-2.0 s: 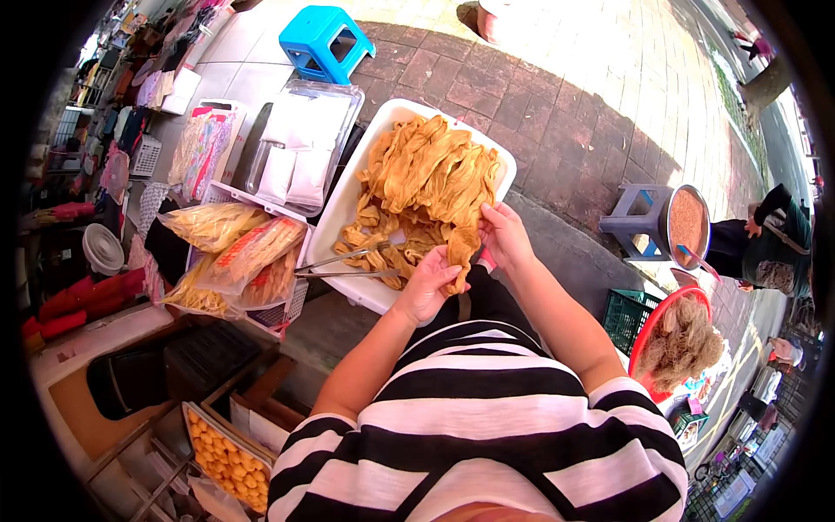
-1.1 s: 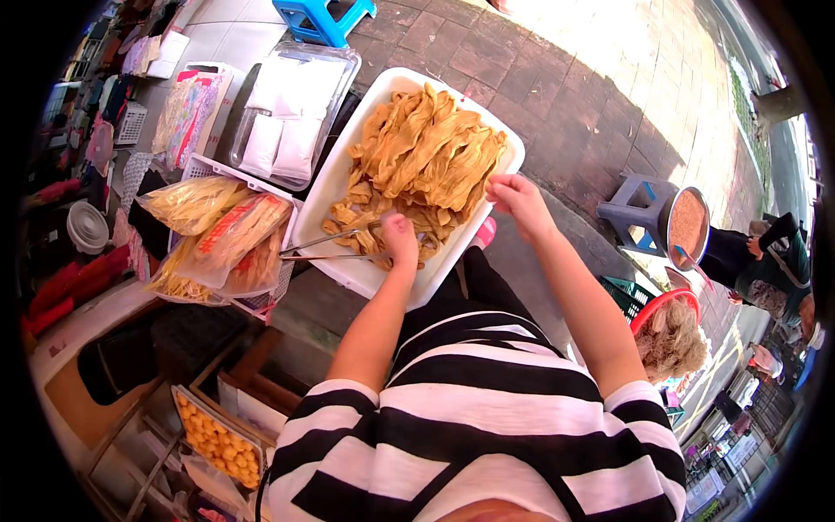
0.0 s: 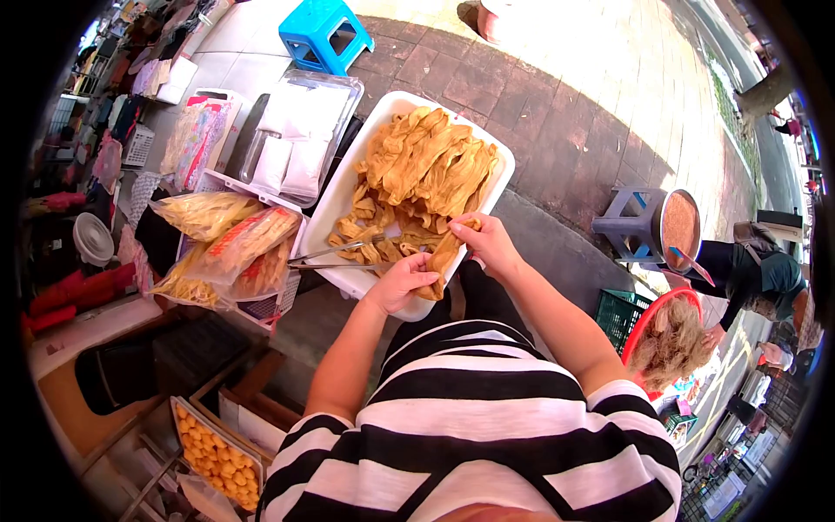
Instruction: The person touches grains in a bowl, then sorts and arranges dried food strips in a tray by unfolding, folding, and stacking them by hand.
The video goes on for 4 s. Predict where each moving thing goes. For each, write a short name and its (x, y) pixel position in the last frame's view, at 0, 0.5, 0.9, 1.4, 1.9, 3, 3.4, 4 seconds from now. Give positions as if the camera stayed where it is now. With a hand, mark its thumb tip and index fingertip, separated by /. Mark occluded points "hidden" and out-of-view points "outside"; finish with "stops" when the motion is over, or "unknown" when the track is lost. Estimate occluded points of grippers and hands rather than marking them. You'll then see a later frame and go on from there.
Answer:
metal tongs: (337, 257) (337, 257) (337, 257) (335, 252) (394, 278) (392, 261) (383, 262) (380, 264)
wide golden dried food strip: (445, 252) (463, 225) (422, 157) (424, 159) (423, 159) hidden hidden hidden
golden dried food strip: hidden hidden hidden hidden (354, 240) (355, 237) (366, 238) (437, 236)
left hand: (437, 275)/(442, 264) (428, 255)/(433, 248) (390, 187)/(389, 181) (353, 260)/(345, 246) (378, 281)/(376, 272) (380, 247)/(377, 251) (370, 253)/(363, 254) (436, 277)/(434, 273)
right hand: (455, 226)/(451, 227) (493, 178)/(485, 186) (453, 120)/(450, 124) (455, 153)/(462, 144) (471, 211)/(468, 209) (465, 272)/(465, 267) (435, 273)/(433, 265) (441, 244)/(438, 244)

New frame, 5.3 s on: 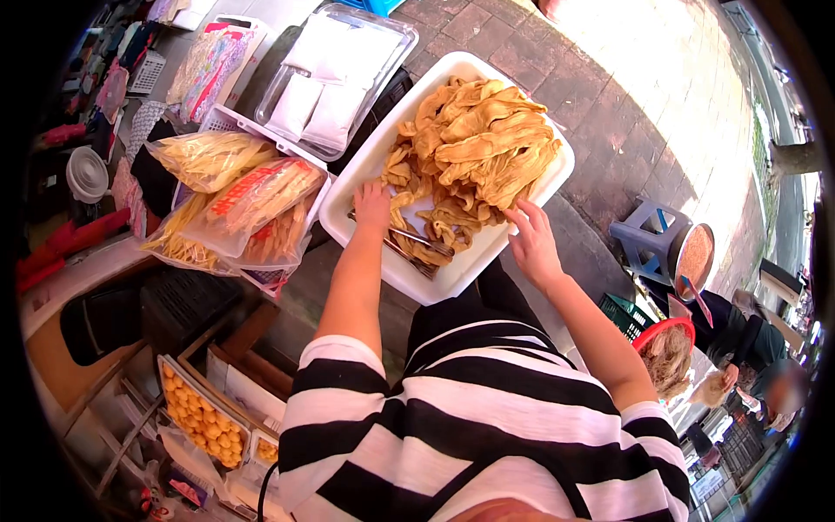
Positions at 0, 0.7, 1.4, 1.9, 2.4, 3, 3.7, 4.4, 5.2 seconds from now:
metal tongs: (402, 243) (402, 243) (402, 243) (402, 243) (402, 243) (402, 243) (383, 219) (375, 228) (375, 228)
curled golden dried food strip: (395, 198) (376, 226) (421, 211) (486, 116) (483, 116) hidden hidden hidden hidden
twisted golden dried food strip: hidden hidden (499, 203) (539, 145) (536, 180) (581, 199) (532, 194) hidden hidden
flat golden dried food strip: hidden hidden hidden hidden hidden hidden hidden (442, 240) (483, 258)
left hand: (383, 199)/(385, 188) (380, 248)/(372, 232) (428, 227)/(436, 214) (485, 130)/(480, 104) (391, 237)/(393, 226) (401, 233)/(400, 228) (376, 229)/(362, 228) (442, 232)/(437, 220) (471, 271)/(475, 247)
right hand: (515, 238)/(512, 213) (465, 268)/(461, 261) (506, 207)/(498, 208) (550, 145)/(558, 138) (539, 190)/(547, 181) (581, 202)/(588, 198) (527, 245)/(531, 225) (518, 259)/(522, 241) (500, 242)/(497, 229)

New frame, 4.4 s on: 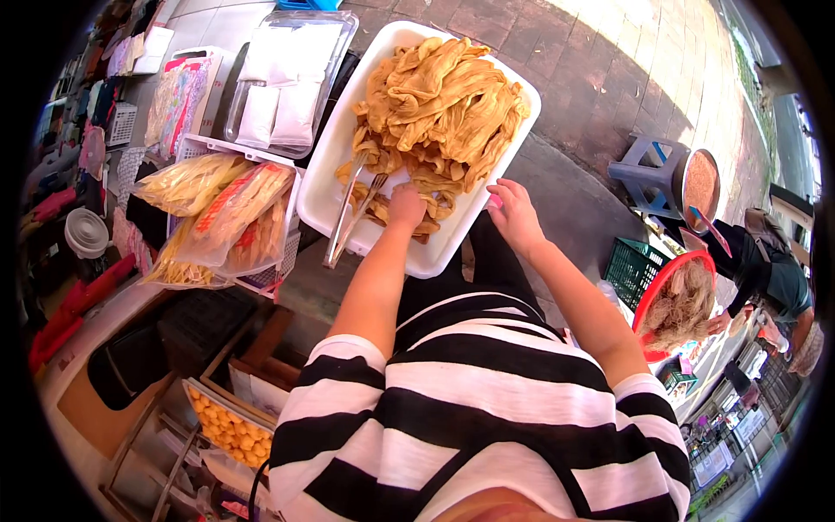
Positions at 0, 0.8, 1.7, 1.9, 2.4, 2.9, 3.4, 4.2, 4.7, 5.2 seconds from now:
flat golden dried food strip: (424, 209) (446, 213) (476, 171) (502, 147) (499, 138) (499, 138) hidden hidden hidden hidden
golden dried food strip: hidden hidden hidden (427, 207) (432, 202) (442, 197) (484, 176) (499, 142) (499, 142) hidden
narrow golden dried food strip: hidden hidden hidden hidden hidden hidden hidden (433, 206) (433, 198) (459, 180)
left hand: (422, 200)/(415, 190) (433, 228)/(435, 203) (439, 174)/(442, 168) (480, 177)/(477, 175) (422, 185)/(411, 174) (428, 208)/(420, 202) (456, 216)/(462, 203) (427, 200)/(423, 193) (441, 224)/(443, 213) (451, 185)/(456, 175)
right hand: (494, 209)/(493, 190) (459, 191)/(454, 180) (537, 172)/(531, 171) (536, 123)/(536, 122) (522, 166)/(515, 147) (466, 199)/(451, 211) (497, 162)/(491, 163) (522, 181)/(524, 170) (464, 202)/(459, 199) (471, 158)/(468, 151)

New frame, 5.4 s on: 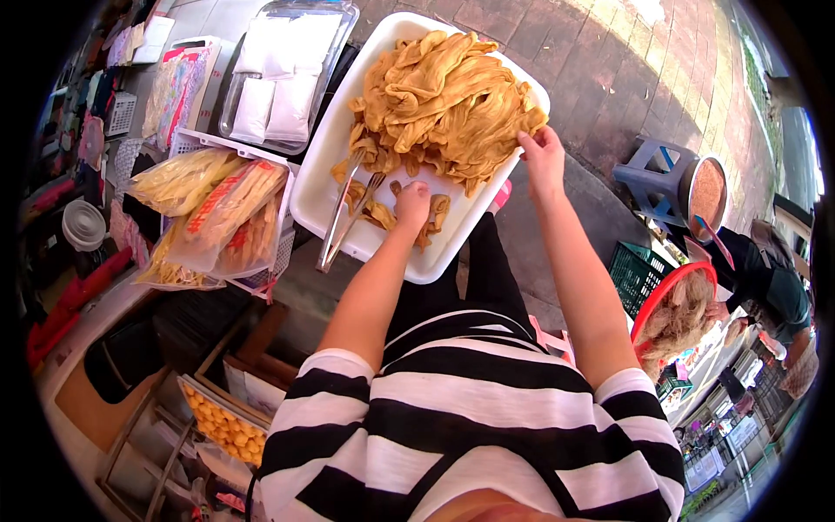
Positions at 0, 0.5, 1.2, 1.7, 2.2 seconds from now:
small golden dried food strip: hidden (409, 186) (417, 209) (429, 224) (427, 226)
left hand: (429, 191)/(424, 185) (409, 201)/(402, 187) (409, 223)/(403, 208) (424, 239)/(417, 222) (420, 241)/(417, 226)
right hand: (520, 133)/(524, 127) (495, 189)/(499, 176) (536, 212)/(536, 209) (508, 180)/(509, 182) (490, 170)/(495, 173)

